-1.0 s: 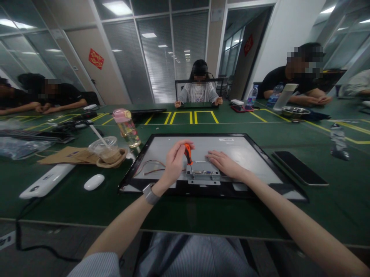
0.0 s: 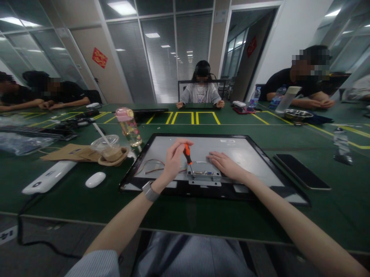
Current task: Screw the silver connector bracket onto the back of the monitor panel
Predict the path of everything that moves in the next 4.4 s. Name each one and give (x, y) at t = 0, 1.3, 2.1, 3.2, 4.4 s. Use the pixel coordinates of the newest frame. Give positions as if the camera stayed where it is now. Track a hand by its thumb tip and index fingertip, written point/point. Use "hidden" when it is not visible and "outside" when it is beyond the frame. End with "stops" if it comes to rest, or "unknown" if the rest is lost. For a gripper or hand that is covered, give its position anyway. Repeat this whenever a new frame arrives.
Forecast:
left hand: (186, 142)/(192, 145) (191, 145)/(194, 143) stops

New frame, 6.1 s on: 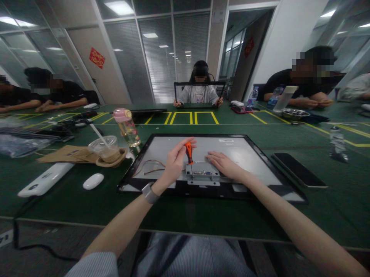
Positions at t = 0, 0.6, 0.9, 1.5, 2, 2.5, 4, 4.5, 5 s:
left hand: (186, 146)/(194, 140) (193, 149)/(194, 145) (185, 146)/(193, 141) (189, 147)/(194, 144) (188, 147)/(194, 144) (185, 146)/(193, 143) (191, 149)/(193, 147) (193, 150)/(195, 147) (186, 146)/(193, 146)

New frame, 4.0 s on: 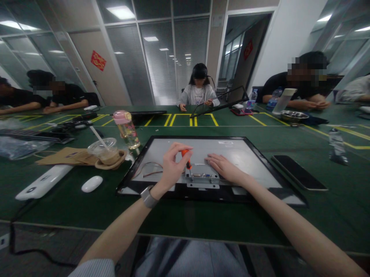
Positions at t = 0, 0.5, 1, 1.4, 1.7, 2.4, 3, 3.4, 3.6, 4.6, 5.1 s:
left hand: (191, 152)/(193, 150) (192, 153)/(194, 150) (185, 148)/(193, 148) (182, 148)/(192, 147) (189, 151)/(192, 151) (185, 148)/(193, 145) (187, 150)/(196, 144) (187, 150)/(196, 144) (193, 153)/(196, 148) (185, 147)/(194, 146) (182, 146)/(191, 145)

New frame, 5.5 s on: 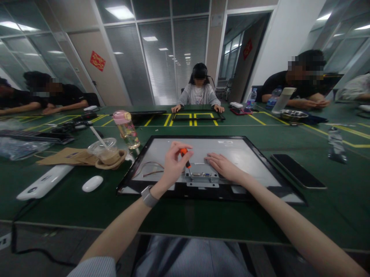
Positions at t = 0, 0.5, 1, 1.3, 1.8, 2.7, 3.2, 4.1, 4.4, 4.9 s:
left hand: (193, 152)/(192, 149) (188, 147)/(191, 147) (179, 145)/(187, 147) (188, 148)/(190, 149) stops

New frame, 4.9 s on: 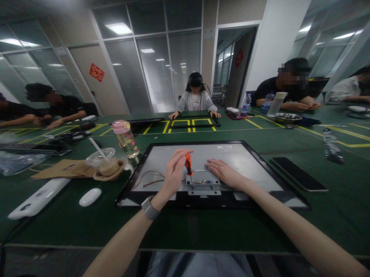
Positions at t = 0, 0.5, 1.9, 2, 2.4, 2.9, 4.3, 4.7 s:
left hand: (185, 156)/(194, 153) (188, 157)/(194, 152) (186, 156)/(190, 151) (182, 155)/(190, 150) (187, 156)/(192, 154) (187, 156)/(191, 160) (182, 156)/(189, 151) (192, 160)/(191, 157)

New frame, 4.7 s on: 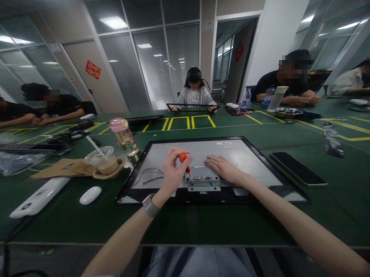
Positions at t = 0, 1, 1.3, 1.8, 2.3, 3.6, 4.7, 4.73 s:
left hand: (191, 156)/(190, 153) (189, 156)/(191, 155) (185, 154)/(190, 151) (184, 153)/(187, 146) (183, 152)/(187, 146) (188, 154)/(190, 152) (183, 153)/(191, 147) (185, 154)/(191, 148)

